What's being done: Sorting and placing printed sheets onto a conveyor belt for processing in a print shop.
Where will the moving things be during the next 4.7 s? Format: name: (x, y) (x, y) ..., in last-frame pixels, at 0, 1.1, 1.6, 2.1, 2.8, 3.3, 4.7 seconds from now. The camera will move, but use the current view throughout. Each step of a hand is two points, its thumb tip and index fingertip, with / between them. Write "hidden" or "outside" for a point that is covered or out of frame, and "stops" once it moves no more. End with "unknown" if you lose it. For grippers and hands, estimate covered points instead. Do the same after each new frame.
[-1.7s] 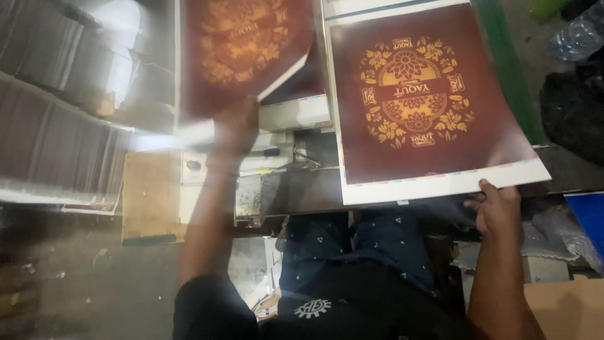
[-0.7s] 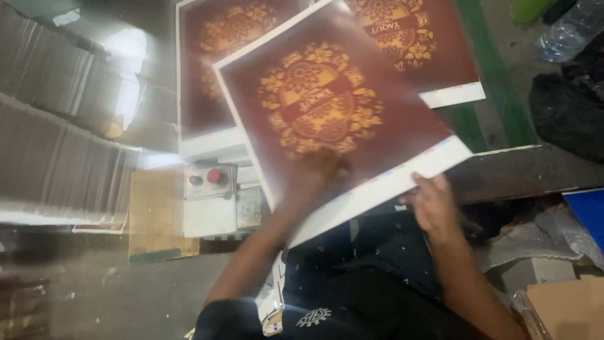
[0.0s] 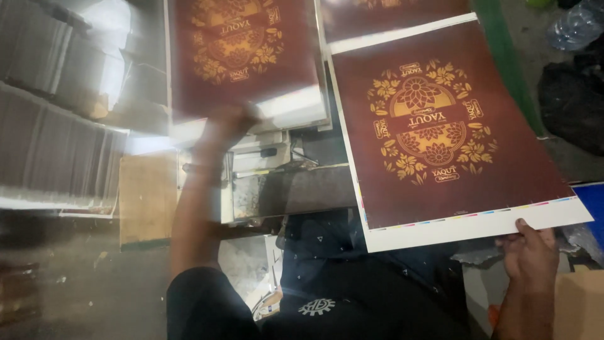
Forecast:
maroon and gold printed sheet: (430, 123) (434, 40) (434, 40) (434, 40) hidden hidden hidden
maroon and gold printed sheet: (236, 33) (277, 75) (341, 90) (424, 118) (421, 113) (402, 71) outside
maroon and gold printed sheet: hidden (232, 18) (232, 18) (239, 38) (255, 64) (262, 71) (424, 129)
left hand: (258, 123)/(249, 112) (319, 163)/(316, 155) (329, 150)/(323, 149) (274, 129)/(261, 99) (276, 143)/(278, 136) (296, 157)/(291, 138) (253, 102)/(252, 101)
right hand: (518, 220)/(523, 208) (448, 180)/(450, 167) (427, 178)/(427, 168) (511, 218)/(513, 211) (487, 212)/(489, 203) (465, 165)/(471, 158) (520, 227)/(518, 222)

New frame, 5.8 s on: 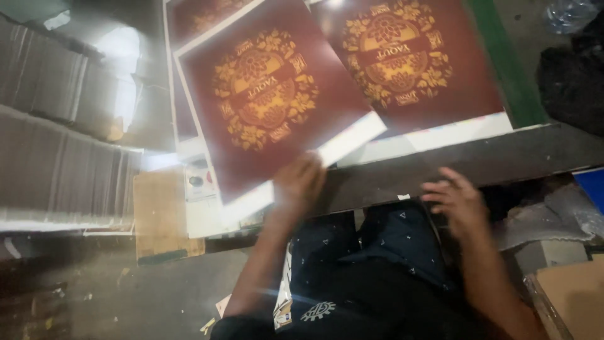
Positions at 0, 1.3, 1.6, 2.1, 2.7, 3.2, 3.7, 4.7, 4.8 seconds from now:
maroon and gold printed sheet: (264, 90) (428, 121) (418, 115) (407, 79) (372, 26) (372, 26) (372, 26) hidden hidden
maroon and gold printed sheet: (208, 17) (232, 38) (247, 74) (251, 78) (304, 113) (392, 116) (418, 124) (413, 57) (413, 57)
maroon and gold printed sheet: hidden hidden hidden hidden (226, 43) (226, 43) (227, 40) (260, 90) (277, 100)
left hand: (322, 166)/(320, 159) (241, 108)/(245, 108) (274, 153)/(275, 146) (277, 158)/(278, 148) (380, 202)/(376, 194) (282, 135)/(266, 106) (245, 104)/(246, 104) (304, 169)/(302, 161) (327, 181)/(325, 173)
right hand: (443, 183)/(444, 169) (527, 223)/(529, 215) (514, 213)/(519, 203) (486, 165)/(486, 156) (400, 184)/(393, 176) (504, 198)/(508, 182) (527, 223)/(531, 215) (476, 170)/(482, 158) (447, 184)/(449, 170)

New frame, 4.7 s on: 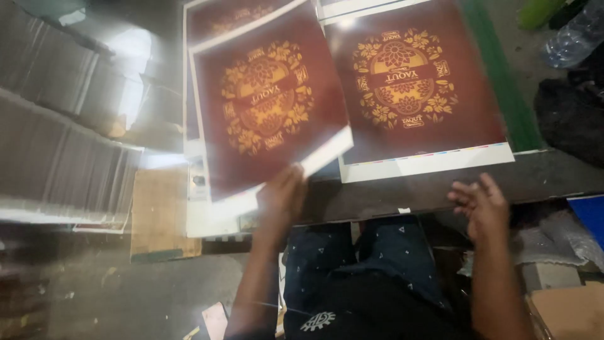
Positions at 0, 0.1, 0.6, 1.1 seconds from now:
maroon and gold printed sheet: (267, 97) (282, 107) (346, 118) (432, 138)
left hand: (304, 178)/(302, 170) (326, 191)/(324, 182) (322, 173)/(323, 174) (275, 150)/(264, 126)
right hand: (472, 185)/(478, 174) (444, 198)/(446, 185) (443, 198)/(443, 186) (520, 231)/(524, 222)

